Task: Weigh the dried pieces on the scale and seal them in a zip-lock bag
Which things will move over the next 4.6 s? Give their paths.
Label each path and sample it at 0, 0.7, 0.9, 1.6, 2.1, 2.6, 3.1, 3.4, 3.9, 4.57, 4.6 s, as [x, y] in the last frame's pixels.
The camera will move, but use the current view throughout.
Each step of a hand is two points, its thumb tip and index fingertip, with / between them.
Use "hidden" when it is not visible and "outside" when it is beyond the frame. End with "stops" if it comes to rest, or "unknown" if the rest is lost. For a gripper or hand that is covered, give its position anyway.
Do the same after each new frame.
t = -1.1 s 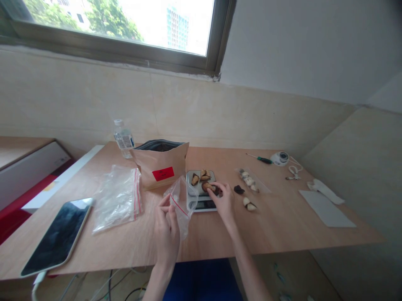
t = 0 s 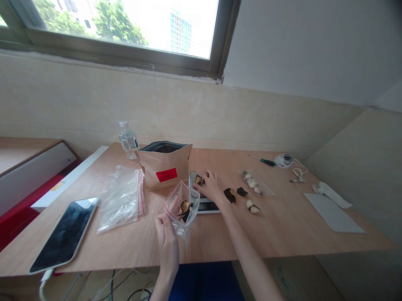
clear zip-lock bag with red strip: [183, 209] [185, 213] [180, 214] [175, 218] [189, 220] [189, 234] [187, 222] [205, 222] [202, 216] stops
handful of brown dried pieces: [200, 180] [190, 196] [183, 202] hidden hidden hidden hidden hidden hidden hidden hidden
left hand: [167, 214]/[174, 210] [171, 215]/[175, 214] [166, 217]/[171, 220] [161, 219]/[166, 220] [165, 221]/[168, 216] [169, 217]/[171, 227] [171, 218]/[177, 217] [191, 223]/[193, 218] [184, 204]/[184, 204] stops
right hand: [196, 184]/[198, 173] [186, 203]/[180, 186] [181, 213]/[174, 191] [178, 226]/[175, 203] [203, 222]/[198, 226] [219, 228]/[216, 235] [206, 224]/[203, 217] [217, 222]/[208, 210] [221, 207]/[217, 207] [225, 207]/[222, 206] [225, 207]/[222, 206]

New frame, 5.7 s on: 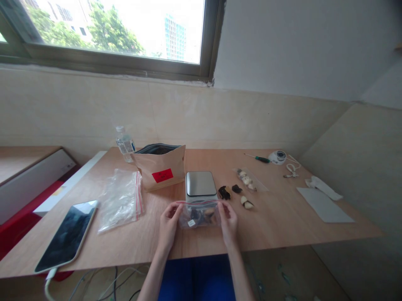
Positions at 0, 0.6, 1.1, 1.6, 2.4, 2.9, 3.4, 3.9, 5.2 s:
clear zip-lock bag with red strip: [200, 215] [201, 216] [195, 223] [193, 222] [190, 221] [238, 202] [267, 196] stops
clump of dark and brown dried pieces: [224, 193] [224, 193] [224, 193] [224, 193] [224, 193] [224, 193] [224, 193] [225, 193] [201, 180]
left hand: [182, 206]/[184, 206] [184, 208]/[184, 208] [188, 216]/[189, 215] [184, 214]/[185, 215] [176, 213]/[178, 213] [170, 212]/[182, 215] [168, 213]/[177, 218] stops
right hand: [220, 204]/[217, 203] [219, 207]/[217, 207] [194, 215]/[192, 216] [194, 211]/[193, 216] [206, 210]/[201, 215] [258, 197]/[254, 199] [270, 197]/[275, 192] [224, 195]/[221, 190] [232, 189]/[231, 184]

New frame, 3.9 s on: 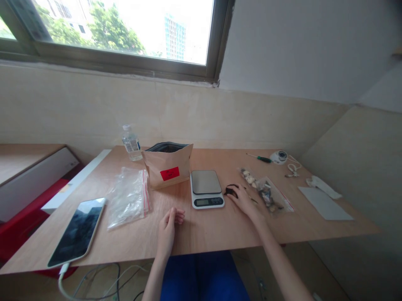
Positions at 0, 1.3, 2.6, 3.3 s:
clump of dark and brown dried pieces: [230, 191] [207, 178] stops
small dark dried piece: hidden [238, 188] [207, 184] [207, 184]
pale dried piece with dark band: hidden hidden [251, 200] [215, 186]
right hand: [229, 193]/[226, 188] [236, 187]/[235, 183] [250, 202]/[248, 196] [216, 190]/[211, 184]

